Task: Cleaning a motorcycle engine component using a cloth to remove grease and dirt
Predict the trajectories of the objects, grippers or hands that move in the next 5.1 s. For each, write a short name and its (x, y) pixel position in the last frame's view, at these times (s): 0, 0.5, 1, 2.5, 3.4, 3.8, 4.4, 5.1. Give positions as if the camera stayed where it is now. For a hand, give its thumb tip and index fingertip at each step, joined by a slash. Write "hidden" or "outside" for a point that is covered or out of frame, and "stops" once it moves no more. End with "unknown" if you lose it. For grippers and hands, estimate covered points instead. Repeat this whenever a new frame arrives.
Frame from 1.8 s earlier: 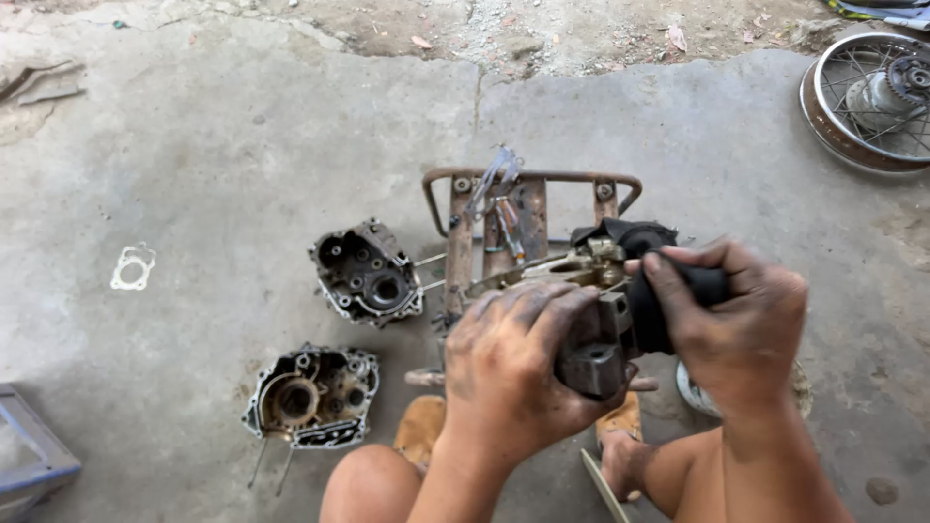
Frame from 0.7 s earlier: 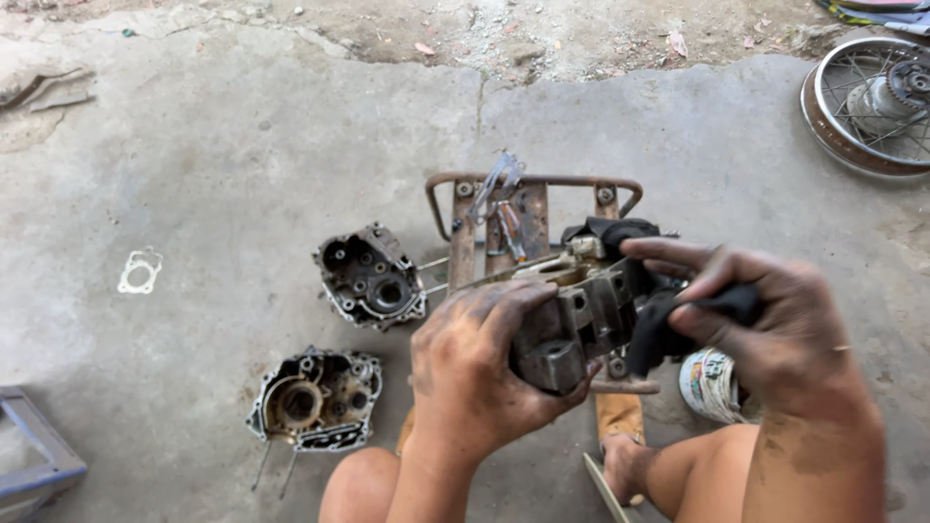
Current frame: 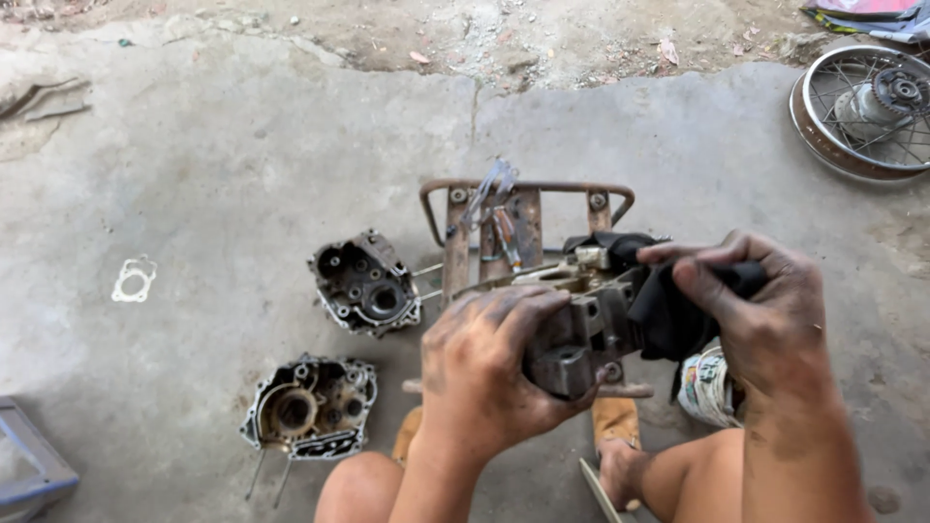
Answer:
grey metal engine crankcase half: (578, 323) (556, 326) (556, 327) (505, 306) (517, 320) (512, 325) (541, 320) (530, 310)
black cloth: (671, 305) (628, 312) (638, 295) (571, 325) (597, 337) (583, 339) (587, 361) (549, 388)
left hand: (591, 373)/(561, 299) (570, 374)/(537, 302) (572, 376)/(535, 303) (539, 342)/(479, 259) (555, 369)/(500, 281) (541, 387)/(508, 280) (561, 353)/(542, 274) (519, 346)/(516, 271)
right hand: (679, 279)/(698, 277) (600, 326)/(636, 317) (639, 255)/(659, 264) (544, 310)/(575, 310) (581, 346)/(587, 322) (558, 325)/(583, 318) (549, 423)/(568, 388) (519, 377)/(555, 360)

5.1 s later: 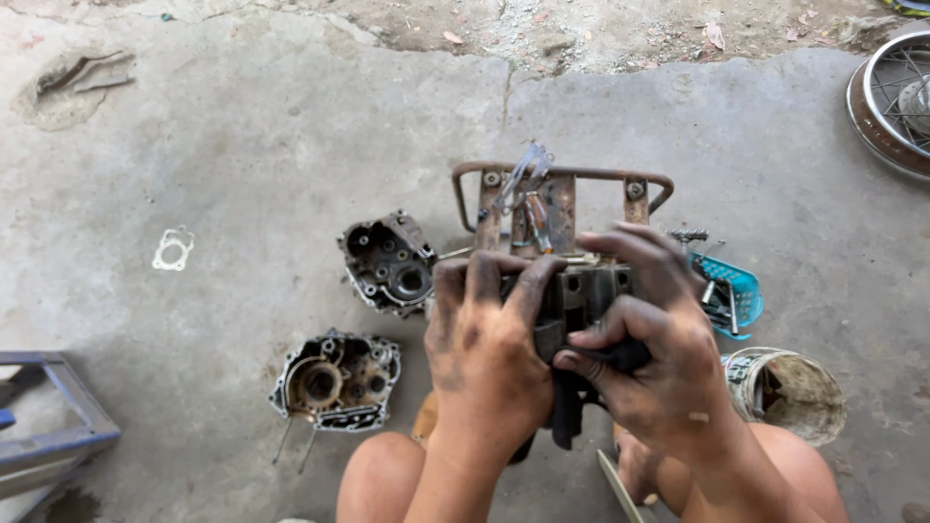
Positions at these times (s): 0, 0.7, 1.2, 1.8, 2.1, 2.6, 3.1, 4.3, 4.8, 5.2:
grey metal engine crankcase half: (567, 298) (563, 299) (555, 296) (568, 287) (560, 292) (587, 288) (558, 298) (562, 310) (571, 341) (584, 302)
black cloth: (584, 378) (598, 365) (587, 372) (600, 338) (589, 353) (629, 335) (604, 341) (595, 349) (609, 342) (668, 313)
left hand: (553, 334)/(555, 256) (562, 340)/(553, 260) (553, 332)/(539, 254) (568, 309)/(553, 257) (553, 315)/(540, 257) (592, 345)/(568, 251) (604, 356)/(589, 273) (593, 350)/(581, 275) (592, 357)/(594, 278) (591, 350)/(564, 260)
right hand: (552, 365)/(592, 350) (567, 359)/(611, 362) (547, 377)/(590, 368) (557, 319)/(603, 329) (547, 339)/(588, 344) (650, 310)/(687, 320) (590, 296)/(617, 299) (587, 344)/(619, 328) (606, 332)/(639, 325) (724, 245)/(751, 251)

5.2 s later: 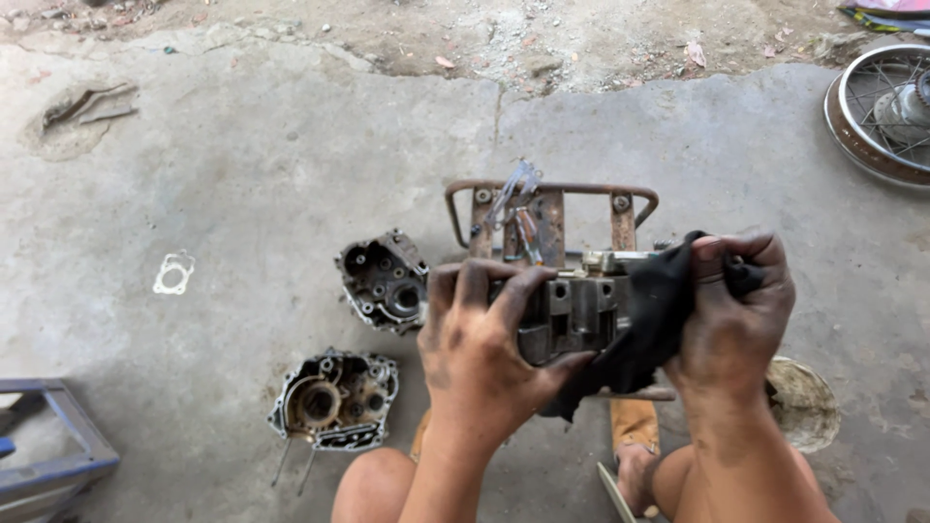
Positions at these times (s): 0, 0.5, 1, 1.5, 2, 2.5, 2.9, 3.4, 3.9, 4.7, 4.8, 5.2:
grey metal engine crankcase half: (567, 308) (527, 309) (487, 272) (519, 244) (528, 264) (551, 265) (551, 268) (546, 272) (551, 286) (555, 278) stops
black cloth: (648, 317) (588, 328) (557, 339) (588, 331) (563, 362) (581, 389) (577, 379) (622, 363) (581, 387) stops
left hand: (576, 355)/(546, 268) (542, 352)/(519, 266) (545, 311)/(465, 239) (549, 331)/(454, 228) (566, 354)/(493, 226) (567, 378)/(524, 237) (554, 335)/(520, 228) (528, 298)/(490, 219) (514, 300)/(510, 222) (521, 309)/(522, 220) (520, 311)/(518, 218) (529, 314)/(516, 221)
right hand: (696, 250)/(722, 255) (584, 316)/(591, 292) (571, 302)/(575, 288) (585, 300)/(622, 305) (563, 327)/(587, 327) (591, 323)/(643, 331) (584, 312)/(619, 322) (649, 307)/(674, 292) (601, 347)/(608, 335) (580, 339)/(607, 326) (589, 343)/(616, 327) (583, 324)/(624, 314)

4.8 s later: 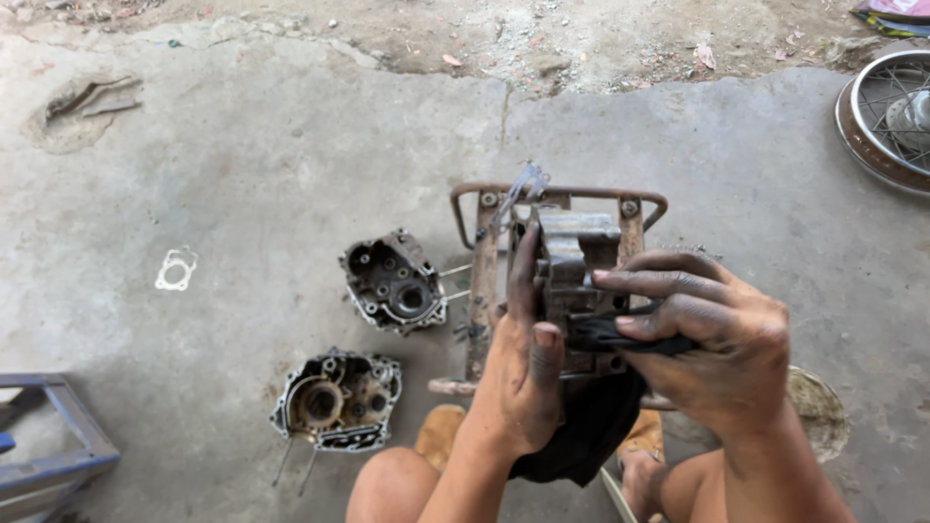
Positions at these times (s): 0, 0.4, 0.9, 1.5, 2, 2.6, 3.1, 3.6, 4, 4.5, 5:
grey metal engine crankcase half: (573, 293) (574, 291) (578, 289) (578, 294) (569, 302) (548, 298) (536, 289) (542, 303) (547, 301) (555, 306) (530, 324)
black cloth: (596, 407) (597, 403) (602, 399) (593, 407) (597, 409) (614, 370) (573, 391) (576, 403) (577, 401) (586, 406) (610, 392)
left hand: (541, 327)/(536, 228) (551, 331)/(533, 231) (566, 337)/(536, 233) (539, 339)/(536, 234) (520, 337)/(533, 237) (488, 319)/(500, 230) (493, 324)/(501, 228) (493, 332)/(499, 236) (509, 338)/(502, 235) (512, 337)/(509, 239) (492, 326)/(482, 232)
right hand: (604, 355)/(634, 341) (598, 336)/(642, 328) (601, 327)/(660, 325) (608, 335)/(655, 335) (592, 327)/(652, 326) (685, 253)/(679, 276) (582, 365)/(562, 282) (604, 366)/(620, 340) (598, 384)/(587, 327) (611, 371)/(629, 354) (629, 331)/(630, 315)

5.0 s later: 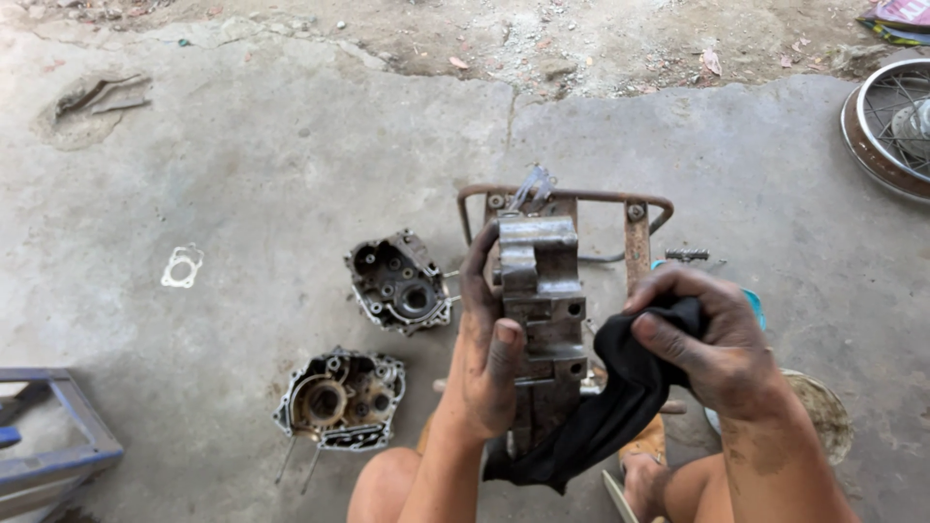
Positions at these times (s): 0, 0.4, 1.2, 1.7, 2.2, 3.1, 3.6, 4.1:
grey metal engine crankcase half: (542, 323) (537, 326) (566, 310) (583, 309) (532, 299) (548, 341) (539, 409) (557, 391)
black cloth: (618, 392) (586, 399) (603, 372) (616, 378) (611, 362) (609, 264) (560, 305) (559, 296)
left hand: (506, 324)/(494, 231) (517, 313)/(499, 228) (569, 319)/(534, 229) (588, 318)/(544, 239) (504, 287)/(455, 235) (524, 326)/(526, 291) (563, 394)/(573, 286) (530, 320)/(536, 267)
right hand: (638, 332)/(638, 316) (585, 341)/(599, 313) (608, 303)/(613, 285) (615, 281)/(621, 273) (596, 354)/(601, 304) (615, 341)/(636, 314) (579, 384)/(587, 366) (605, 347)/(611, 328)

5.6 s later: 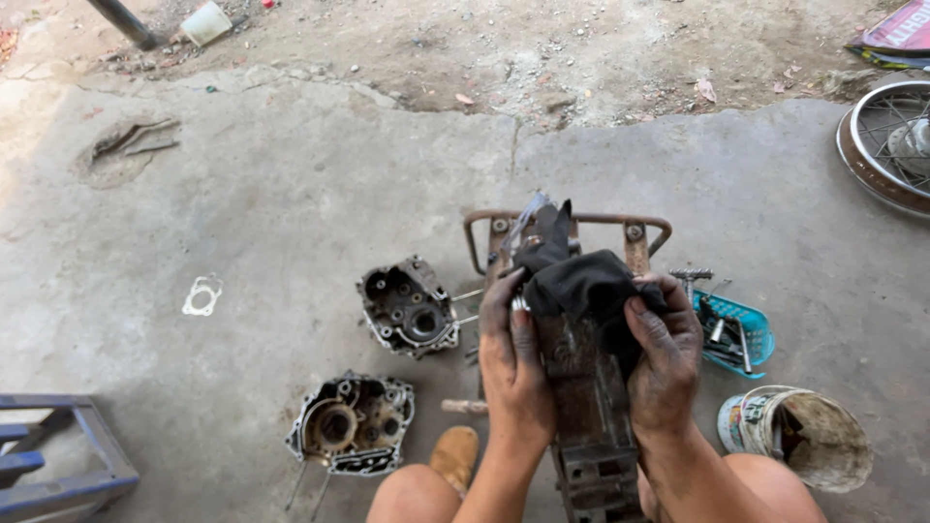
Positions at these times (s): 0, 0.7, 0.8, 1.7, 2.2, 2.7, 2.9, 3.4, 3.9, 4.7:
grey metal engine crankcase half: (584, 385) (558, 381) (562, 382) (597, 396) (619, 395) (603, 388) (591, 383) (598, 381) (613, 388) (625, 391)
black cloth: (586, 288) (547, 279) (556, 269) (602, 264) (596, 247) (586, 247) (716, 233) (655, 385) (655, 368) (671, 371)
left hand: (521, 313)/(524, 276) (501, 314)/(501, 280) (505, 308)/(507, 270) (531, 304)/(549, 261) (599, 355)/(593, 285) (576, 342)/(559, 276) (569, 337)/(549, 273) (570, 333)/(557, 275) (614, 395)/(606, 371) (628, 404)/(655, 354)
right hand: (634, 312)/(642, 283) (586, 287)/(588, 276) (602, 278)/(602, 263) (646, 274)/(629, 253) (628, 266)/(626, 249) (621, 272)/(622, 250) (789, 237)/(790, 223) (627, 393)/(614, 375) (632, 377)/(623, 354) (652, 394)/(642, 367)

